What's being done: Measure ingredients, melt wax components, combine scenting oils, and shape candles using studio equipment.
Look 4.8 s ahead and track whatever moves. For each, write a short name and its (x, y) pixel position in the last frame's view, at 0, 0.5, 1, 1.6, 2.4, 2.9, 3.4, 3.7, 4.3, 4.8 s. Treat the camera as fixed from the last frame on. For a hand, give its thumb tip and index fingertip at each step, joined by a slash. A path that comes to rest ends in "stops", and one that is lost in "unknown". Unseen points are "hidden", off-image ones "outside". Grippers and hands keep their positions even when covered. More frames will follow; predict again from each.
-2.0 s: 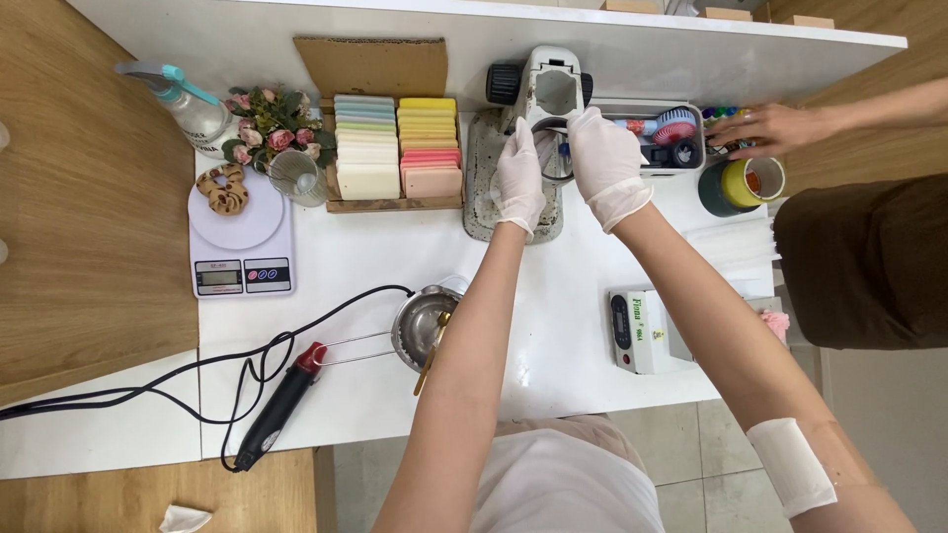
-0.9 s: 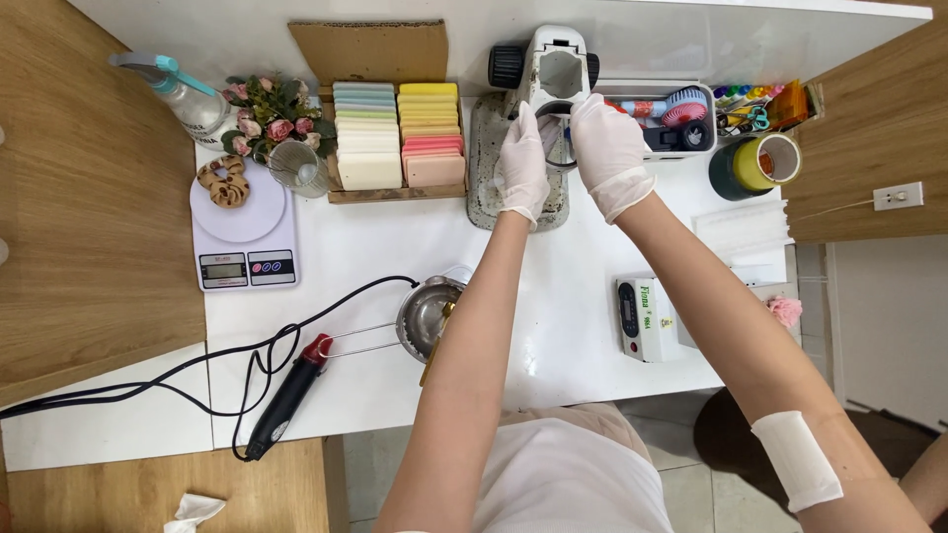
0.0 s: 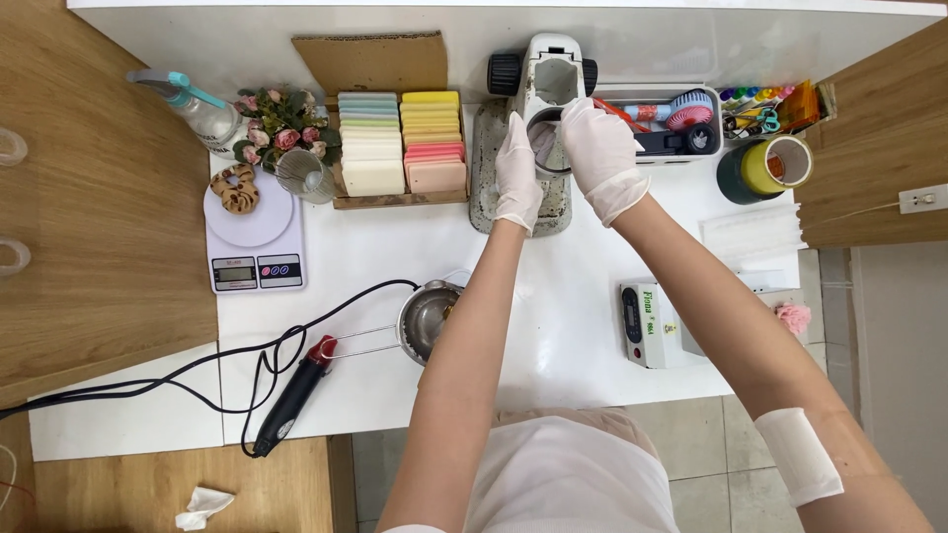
yellow-handled scraper with white tips: (594, 154) (634, 205) (496, 273) (470, 257) (501, 251) (521, 247) (664, 172) (669, 137) (677, 97) (664, 77)
steel melting pot with wire handle: (430, 323) (430, 323) (430, 323) (425, 300) (423, 300) (424, 317) (436, 319) stops
left hand: (512, 114)/(533, 110) (489, 176)/(498, 171) (375, 280)/(354, 266) (352, 275)/(323, 303) (350, 268)/(321, 296) (350, 286)/(322, 310) (447, 214)/(430, 202) (503, 168)/(549, 178) (532, 143)/(578, 137) (548, 129)/(586, 128)
right hand: (586, 119)/(588, 123) (605, 201)/(615, 188) (481, 279)/(480, 270) (458, 264)/(458, 256) (451, 262)/(468, 250) (504, 261)/(514, 250) (656, 180)/(652, 167) (657, 140)/(661, 134) (652, 93)/(663, 93) (621, 90)/(635, 85)

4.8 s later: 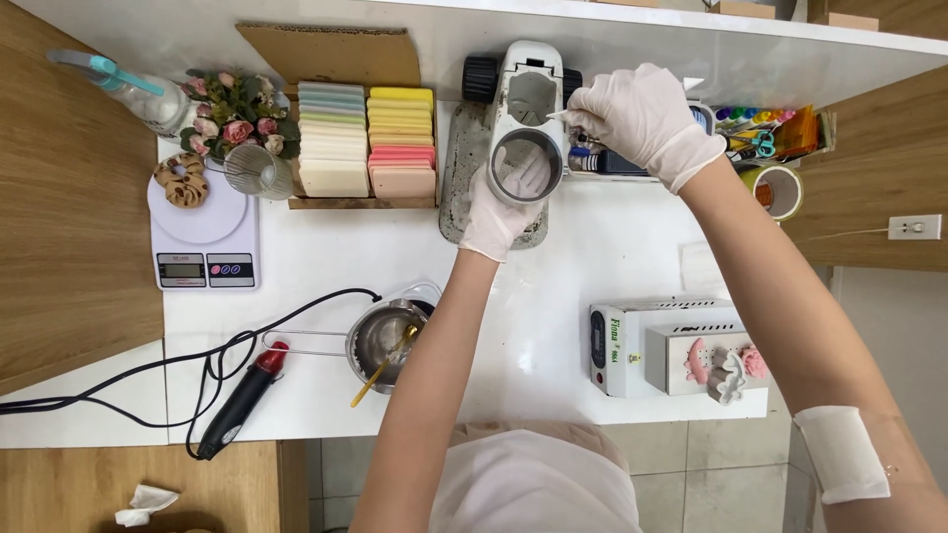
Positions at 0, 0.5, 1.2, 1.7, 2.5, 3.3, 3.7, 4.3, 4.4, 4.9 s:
yellow-handled scraper with white tips: (615, 102) (602, 77) (598, 86) (604, 96) (595, 123) (595, 137) (601, 139) (623, 132) (624, 132) (615, 125)
left hand: (498, 148)/(541, 145) (511, 137)/(565, 142) (507, 138)/(548, 135) (513, 146)/(546, 130) (532, 160)/(552, 152) (522, 151)/(542, 145) (547, 173)/(555, 164) (528, 141)/(541, 138) (527, 140)/(541, 139) (532, 139)/(556, 133)
right hand: (567, 117)/(585, 110) (556, 80)/(578, 83) (554, 96)/(574, 94) (552, 114)/(572, 110) (563, 131)/(582, 127) (565, 144)/(583, 138) (571, 146)/(585, 143) (580, 144)/(586, 136) (572, 145)/(579, 136) (571, 134)/(585, 132)

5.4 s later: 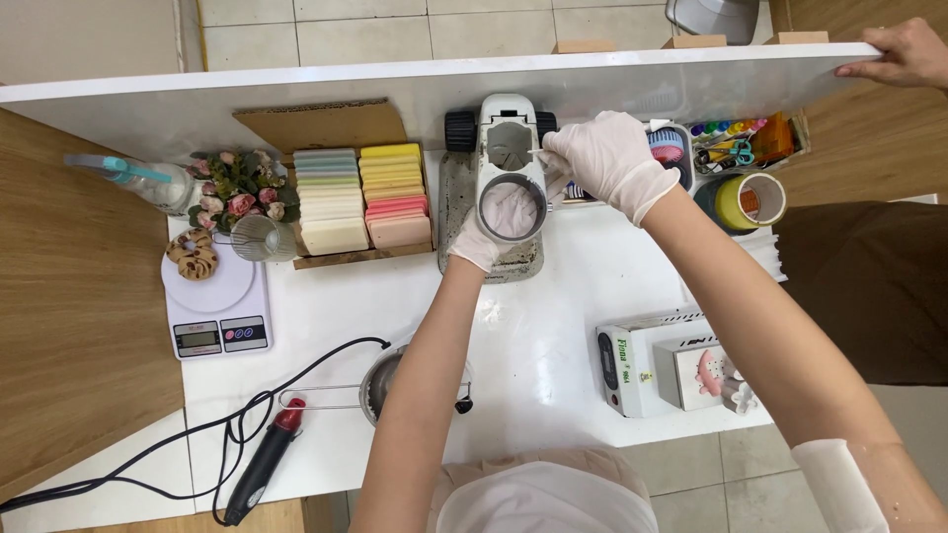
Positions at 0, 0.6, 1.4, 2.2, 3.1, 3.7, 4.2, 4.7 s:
yellow-handled scraper with white tips: (585, 144) (581, 154) (581, 150) (587, 176) (586, 167) (598, 180) (589, 141) (608, 151)
left hand: (510, 182)/(534, 173) (512, 186)/(537, 176) (514, 177)/(535, 168) (507, 181)/(522, 183) (523, 179)/(535, 173) (521, 180)/(535, 174) (525, 176)/(543, 160) (531, 175)/(559, 167)
right hand: (551, 156)/(568, 157) (552, 168)/(556, 163) (543, 154)/(565, 157) (545, 177)/(562, 183) (545, 169)/(560, 171) (555, 171)/(565, 176) (547, 160)/(563, 149) (583, 167)/(574, 163)

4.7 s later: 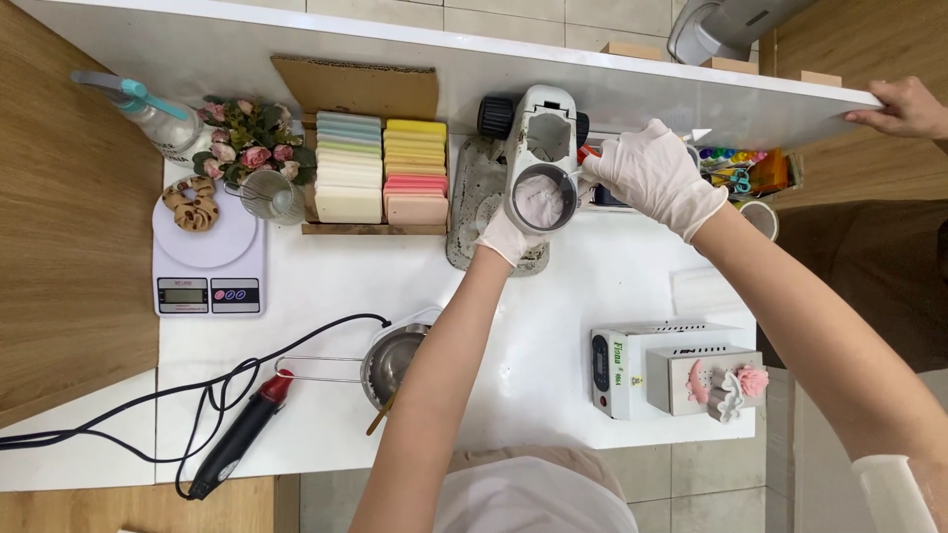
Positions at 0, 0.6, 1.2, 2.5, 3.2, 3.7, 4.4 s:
yellow-handled scraper with white tips: (630, 157) (625, 156) (627, 164) (637, 217) (490, 344) (456, 344) (464, 331)
left hand: (546, 175)/(575, 169) (547, 176)/(568, 171) (560, 186)/(578, 176) (556, 181)/(584, 177) (395, 312)/(426, 298) (384, 306)/(418, 300) (308, 279)/(242, 268)
right hand: (602, 172)/(594, 167) (603, 181)/(585, 173) (583, 173)/(596, 172) (587, 216)/(607, 216) (454, 336)/(475, 339) (444, 341)/(443, 329) (458, 326)/(457, 317)

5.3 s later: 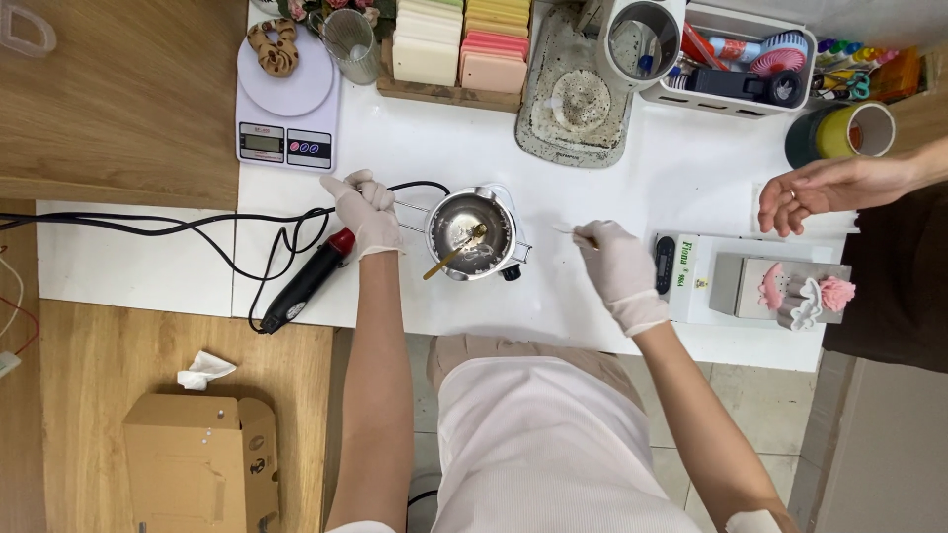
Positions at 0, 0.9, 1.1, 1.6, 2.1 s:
yellow-handled scraper with white tips: (590, 240) outside hidden hidden hidden
steel melting pot with wire handle: (470, 235) (506, 243) stops
left hand: (318, 177)/(363, 178) (249, 204)/(297, 157) (324, 172)/(395, 122) (461, 237)/(502, 246) (443, 242)/(488, 252)
right hand: (575, 239)/(581, 233) (928, 199)/(893, 200) (876, 212)/(845, 210) (494, 300)/(478, 260) (524, 302)/(528, 253)

